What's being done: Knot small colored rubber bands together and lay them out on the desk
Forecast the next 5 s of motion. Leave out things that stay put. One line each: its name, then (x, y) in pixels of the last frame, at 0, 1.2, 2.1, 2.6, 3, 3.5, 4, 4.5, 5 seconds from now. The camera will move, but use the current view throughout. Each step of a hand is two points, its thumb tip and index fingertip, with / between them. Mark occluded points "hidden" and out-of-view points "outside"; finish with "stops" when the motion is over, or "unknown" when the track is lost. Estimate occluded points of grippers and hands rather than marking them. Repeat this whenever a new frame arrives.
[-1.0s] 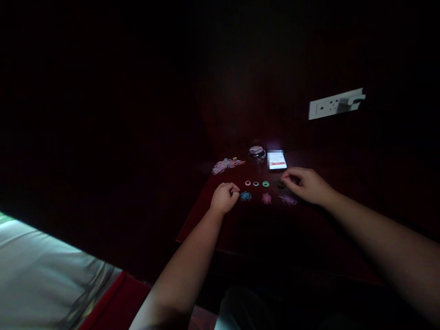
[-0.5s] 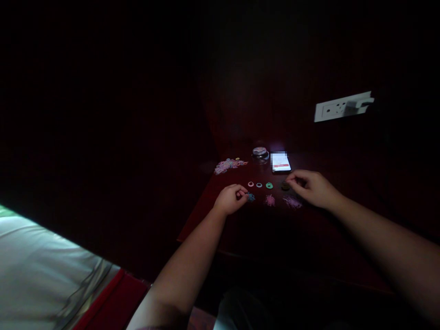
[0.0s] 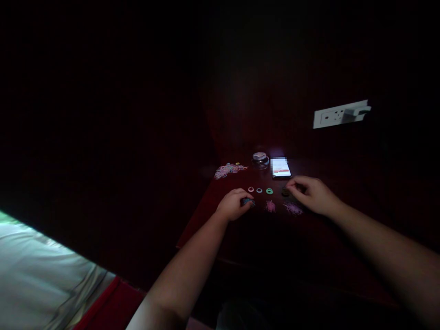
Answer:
left hand: (252, 202)/(254, 198) (241, 187)/(239, 182) (245, 175)/(237, 171) (245, 175)/(237, 173) (239, 175)/(235, 174) (235, 175)/(236, 176) (235, 174)/(236, 173) (235, 171)/(235, 173) (234, 170)/(235, 172)

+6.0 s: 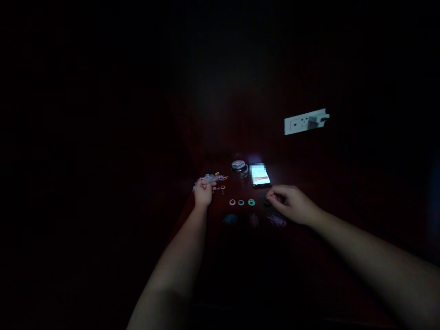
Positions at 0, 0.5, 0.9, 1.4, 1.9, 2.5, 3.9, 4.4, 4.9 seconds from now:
small blue band: hidden hidden (217, 187) (238, 187) (262, 197) (262, 197) (263, 198) (262, 199) (228, 212)
left hand: (209, 183)/(209, 183) (212, 183)/(213, 184) (214, 182)/(215, 185) (237, 187)/(236, 188) (258, 198)/(260, 198) (257, 198)/(260, 197) (257, 200)/(259, 201) (256, 202)/(258, 202) (222, 212)/(224, 213)

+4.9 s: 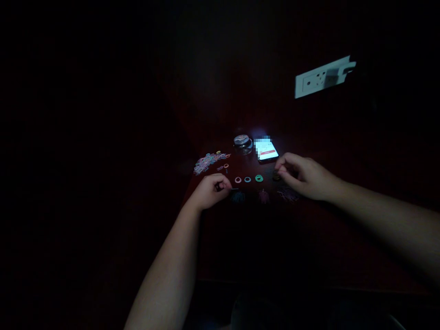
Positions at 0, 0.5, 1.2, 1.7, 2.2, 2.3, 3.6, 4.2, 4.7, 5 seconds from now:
small blue band: (227, 171) (227, 171) (227, 171) (234, 172) (268, 178) (267, 178) (269, 179) stops
left hand: (229, 191)/(231, 191) (226, 194)/(228, 194) (222, 182)/(227, 175) (232, 178)/(235, 172) (263, 180)/(264, 177) (263, 180)/(263, 177) (264, 182)/(264, 179) stops
right hand: (281, 174)/(279, 171) (281, 174)/(279, 170) (281, 174)/(279, 171) (280, 175)/(279, 172) (272, 184)/(272, 182) (271, 184)/(272, 182) (275, 183)/(275, 181) (274, 183)/(277, 183) stops

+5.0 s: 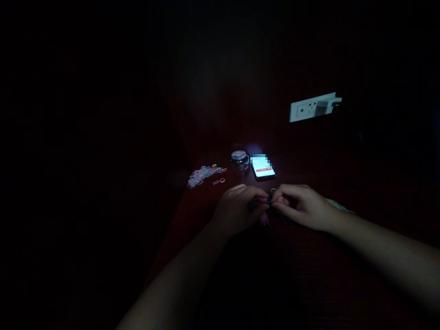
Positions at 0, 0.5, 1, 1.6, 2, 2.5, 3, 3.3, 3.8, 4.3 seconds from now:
small blue band: (270, 202) (269, 202) (269, 202) (270, 202) (269, 202) (269, 202) (270, 201) (270, 203) (255, 203) (233, 210)
left hand: (267, 206)/(266, 198) (267, 205)/(266, 199) (267, 206)/(266, 199) (267, 206)/(266, 199) (266, 206)/(265, 200) (266, 206)/(265, 199) (267, 204)/(266, 199) (266, 205)/(266, 199) (249, 206)/(253, 203) (227, 214)/(231, 206)

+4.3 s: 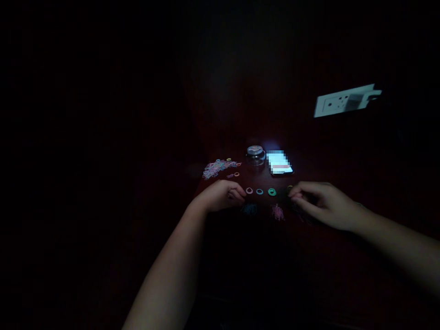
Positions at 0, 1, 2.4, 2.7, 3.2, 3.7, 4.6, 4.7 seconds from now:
small purple band: hidden hidden (235, 181) (273, 195) (283, 201) stops
left hand: (240, 206)/(245, 199) (234, 187)/(232, 179) (234, 180)/(235, 179) (267, 196)/(271, 194) (277, 203)/(281, 201) (277, 204)/(280, 198) (276, 203)/(277, 204) (276, 203)/(277, 204)

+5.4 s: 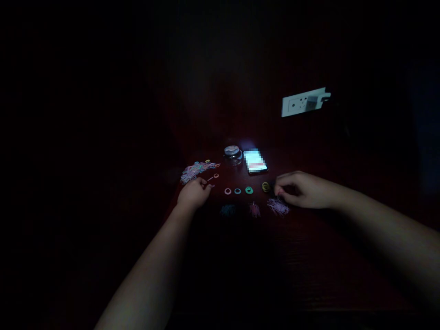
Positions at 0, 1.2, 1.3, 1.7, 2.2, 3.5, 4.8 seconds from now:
small purple band: (276, 197) (273, 206) hidden hidden hidden hidden hidden
small pink band: (212, 186) (219, 183) (219, 182) (223, 183) (243, 190) (258, 195) (257, 200)
left hand: (211, 186)/(207, 185) (216, 184)/(216, 186) (216, 184)/(216, 186) (220, 183)/(220, 185) (241, 191)/(241, 192) (254, 199)/(255, 199) (254, 201)/(256, 201)
right hand: (282, 196)/(282, 200) (276, 208)/(272, 209) (276, 208)/(273, 210) (273, 204)/(274, 208) (266, 201)/(264, 199) stops

